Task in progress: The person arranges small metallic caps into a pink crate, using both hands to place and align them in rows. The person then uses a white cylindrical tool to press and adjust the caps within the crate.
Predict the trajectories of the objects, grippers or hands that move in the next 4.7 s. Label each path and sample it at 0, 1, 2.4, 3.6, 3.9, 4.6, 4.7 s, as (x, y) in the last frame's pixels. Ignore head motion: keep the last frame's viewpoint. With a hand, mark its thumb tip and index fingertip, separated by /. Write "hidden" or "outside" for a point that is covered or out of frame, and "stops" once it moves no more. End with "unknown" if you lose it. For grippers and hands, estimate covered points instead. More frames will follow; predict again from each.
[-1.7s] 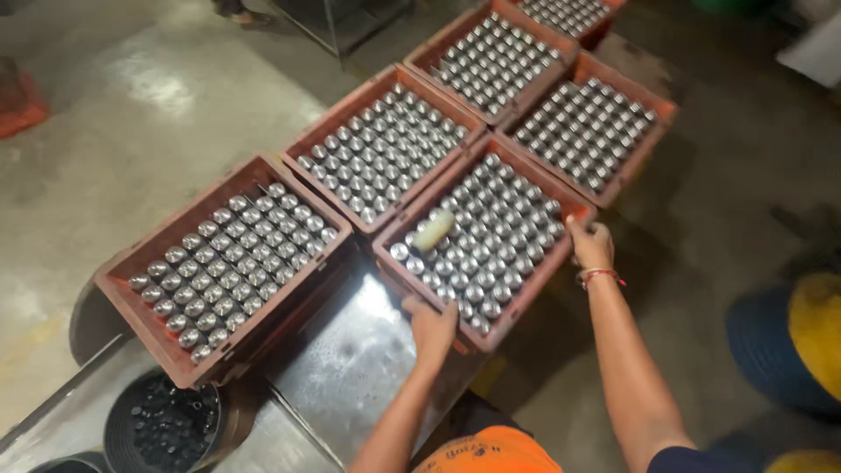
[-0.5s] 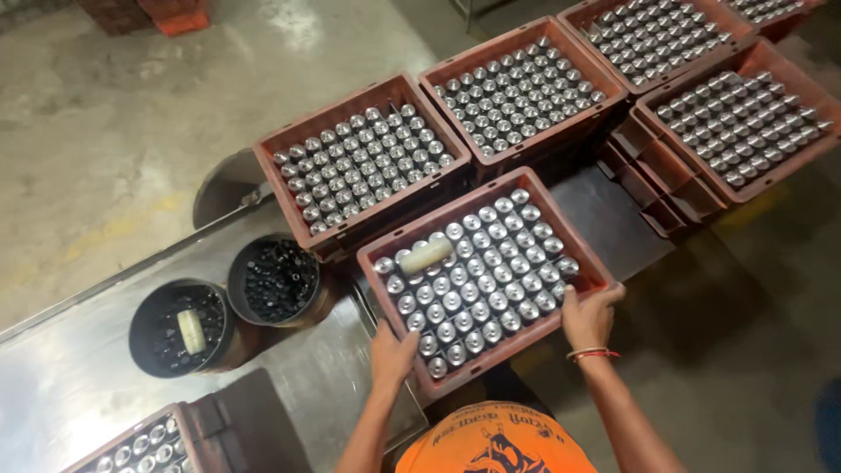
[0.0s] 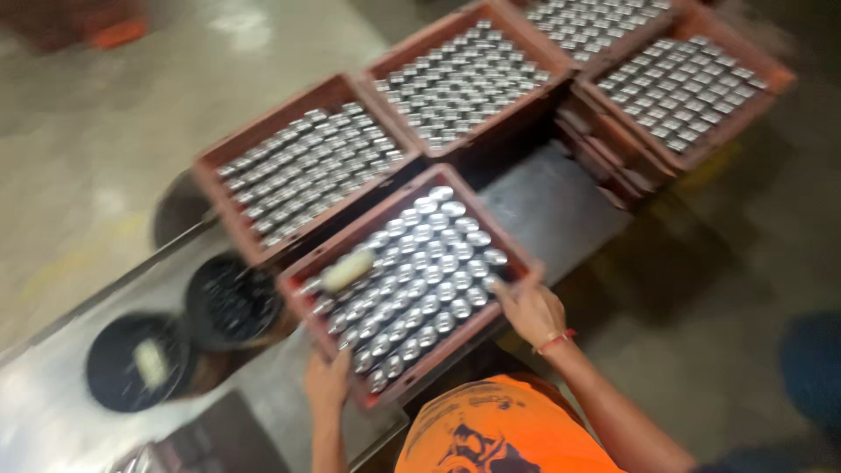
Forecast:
pink crate of domed metal cylinders: (683, 89) (671, 87) (548, 181) stops
white cylindrical tool: (347, 271) (347, 271) (330, 281) (276, 217) (241, 261) (247, 316) (247, 316)
handful of small black caps: hidden hidden hidden hidden (207, 330) (239, 363) (253, 368)
left hand: (345, 350)/(328, 340) (355, 355)/(314, 346) (304, 346)/(300, 341) (248, 301)/(245, 298) (196, 309)/(205, 307) (210, 354)/(224, 345) (229, 359)/(244, 351)
right hand: (497, 285)/(539, 267) (596, 97)/(618, 116) (335, 300)/(324, 277) (267, 234)/(249, 211) (218, 280)/(218, 265) (227, 390)/(214, 372) (248, 391)/(231, 378)

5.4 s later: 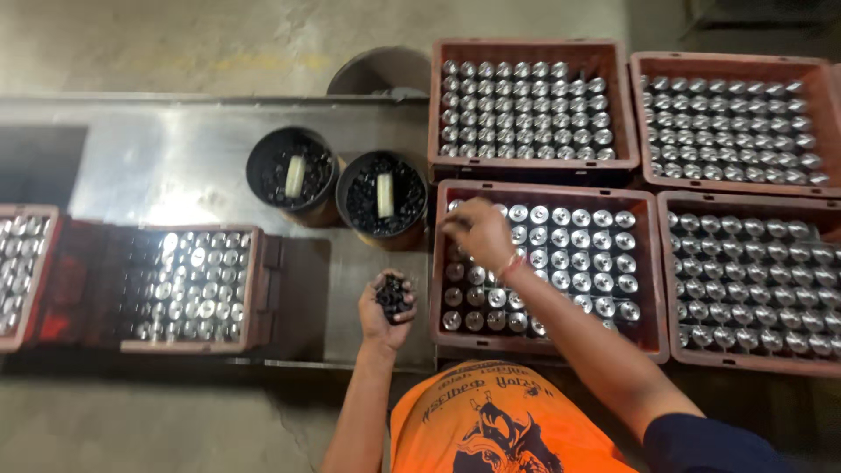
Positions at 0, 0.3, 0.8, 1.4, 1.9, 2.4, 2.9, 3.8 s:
handful of small black caps: (392, 297) (403, 322) (402, 297) (425, 302) (411, 310) (411, 317) (415, 318) (440, 316)
left hand: (382, 278)/(395, 278) (398, 304)/(408, 298) (403, 274)/(412, 273) (430, 268)/(434, 276) (411, 279)/(427, 286) (413, 291)/(424, 296) (414, 283)/(418, 291) (448, 291)/(460, 301)
right hand: (444, 231)/(445, 221) (456, 201)/(452, 201) (447, 230)/(451, 231) (436, 284)/(434, 272) (466, 219)/(466, 213) (463, 230)/(455, 227) (418, 302)/(419, 286) (475, 210)/(481, 202)

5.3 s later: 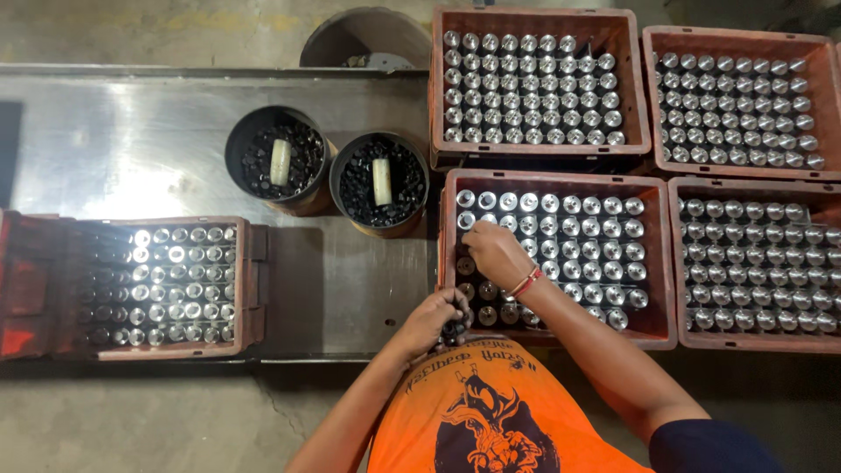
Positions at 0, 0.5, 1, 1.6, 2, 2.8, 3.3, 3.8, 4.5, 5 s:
handful of small black caps: (453, 328) (452, 321) (454, 328) (452, 335) (440, 323) (435, 335) (435, 332) (444, 340) (431, 348) (439, 346)
left hand: (458, 310)/(463, 309) (452, 300)/(452, 296) (465, 312)/(467, 315) (459, 343)/(458, 338) (453, 317)/(448, 326) (445, 311)/(456, 314) (438, 292)/(445, 325) (459, 305)/(460, 343) (435, 337)/(451, 336) (451, 343)/(450, 339)
right hand: (471, 247)/(470, 246) (460, 322)/(445, 287) (473, 264)/(472, 255) (467, 261)/(464, 261) (456, 336)/(452, 311) (466, 323)/(461, 313) (470, 290)/(469, 290) (455, 336)/(449, 314) (472, 321)/(468, 320) (459, 331)/(457, 325)

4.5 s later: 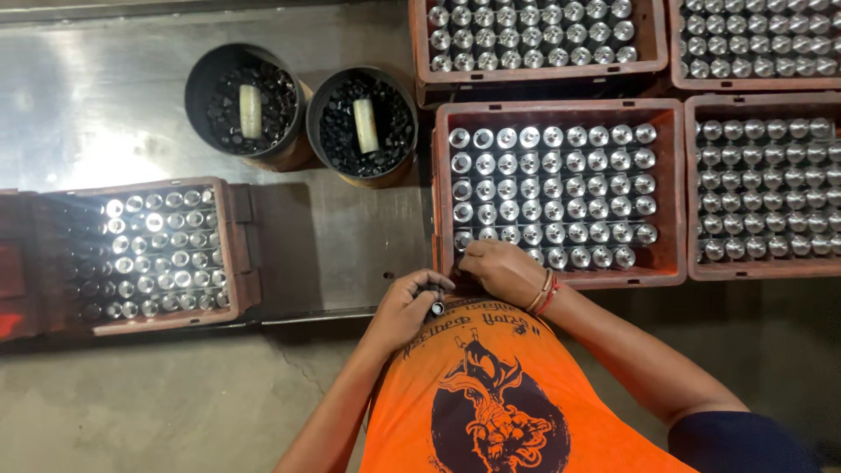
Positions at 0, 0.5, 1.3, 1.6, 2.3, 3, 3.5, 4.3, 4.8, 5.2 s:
handful of small black caps: (431, 302) (438, 302) (459, 255) (462, 252) (467, 229) (484, 214) (476, 223) (475, 218) (469, 227) (447, 212)
left hand: (434, 291)/(451, 288) (451, 298)/(450, 293) (456, 218)/(465, 231) (465, 218)/(475, 230) (467, 208)/(471, 207) (480, 182)/(492, 190) (479, 177)/(489, 192) (480, 186)/(497, 189) (480, 193)/(489, 173) (448, 185)/(463, 187)
right hand: (473, 271)/(468, 270) (459, 284)/(456, 277) (479, 224)/(477, 212) (510, 135)/(509, 128) (505, 135)/(510, 130) (498, 162)/(500, 144) (497, 198)/(497, 181) (491, 160)/(497, 147) (499, 200)/(495, 183) (496, 194)/(488, 189)

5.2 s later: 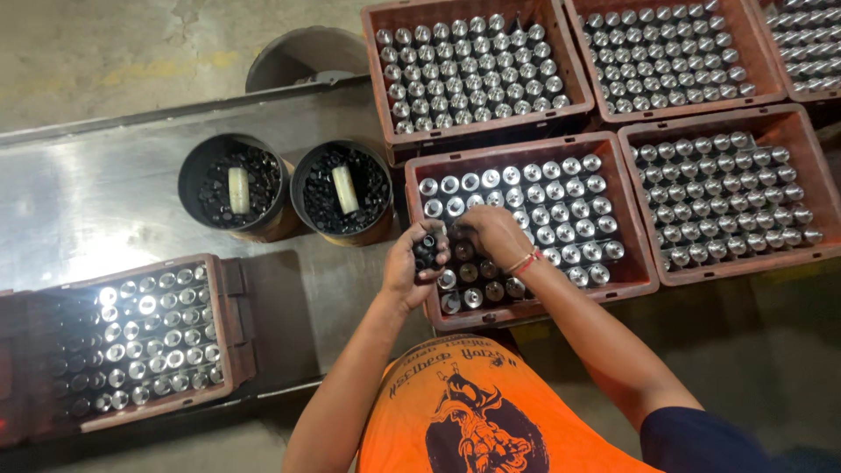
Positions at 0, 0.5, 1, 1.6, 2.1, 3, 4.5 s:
handful of small black caps: (426, 252) (418, 269) (417, 285) (411, 289) (415, 291) (396, 290) (426, 287)
left hand: (423, 228)/(437, 227) (419, 244)/(430, 242) (419, 258)/(423, 258) (411, 265)/(415, 265) (416, 266)/(419, 267) (393, 266)/(400, 268) (428, 260)/(432, 259)
right hand: (469, 231)/(461, 227) (457, 236)/(458, 227) (466, 284)/(457, 272) (455, 273)/(466, 275) (463, 269)/(465, 270) (459, 278)/(462, 279) (469, 259)/(465, 255)

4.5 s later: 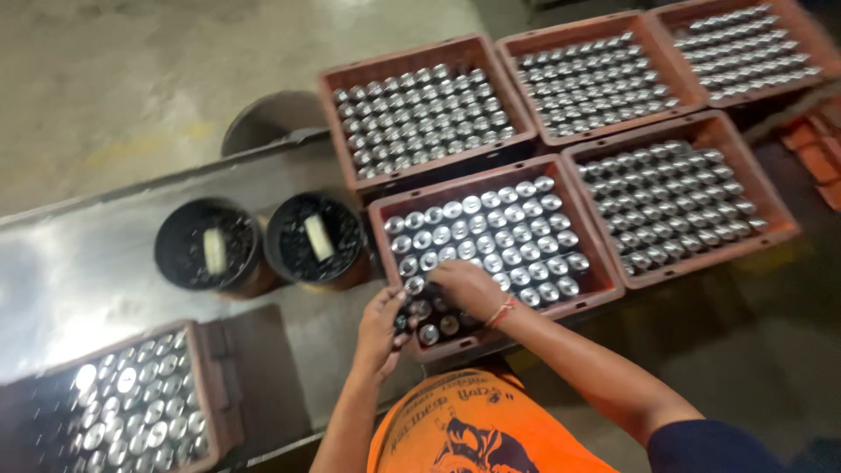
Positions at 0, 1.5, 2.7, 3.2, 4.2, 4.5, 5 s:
handful of small black caps: (401, 322) (410, 316) (411, 313) (422, 305) (426, 319) (421, 313) (436, 305)
left hand: (400, 295)/(404, 294) (402, 286)/(408, 287) (408, 290)/(415, 288) (431, 277)/(436, 281) (428, 285)/(445, 290) (427, 287)/(428, 286) (436, 275)/(431, 276)
right hand: (440, 289)/(435, 285) (449, 309)/(445, 307) (469, 328)/(458, 324) (452, 324)/(448, 320) (436, 235)/(434, 224) (433, 232)/(439, 231) (442, 278)/(439, 271)

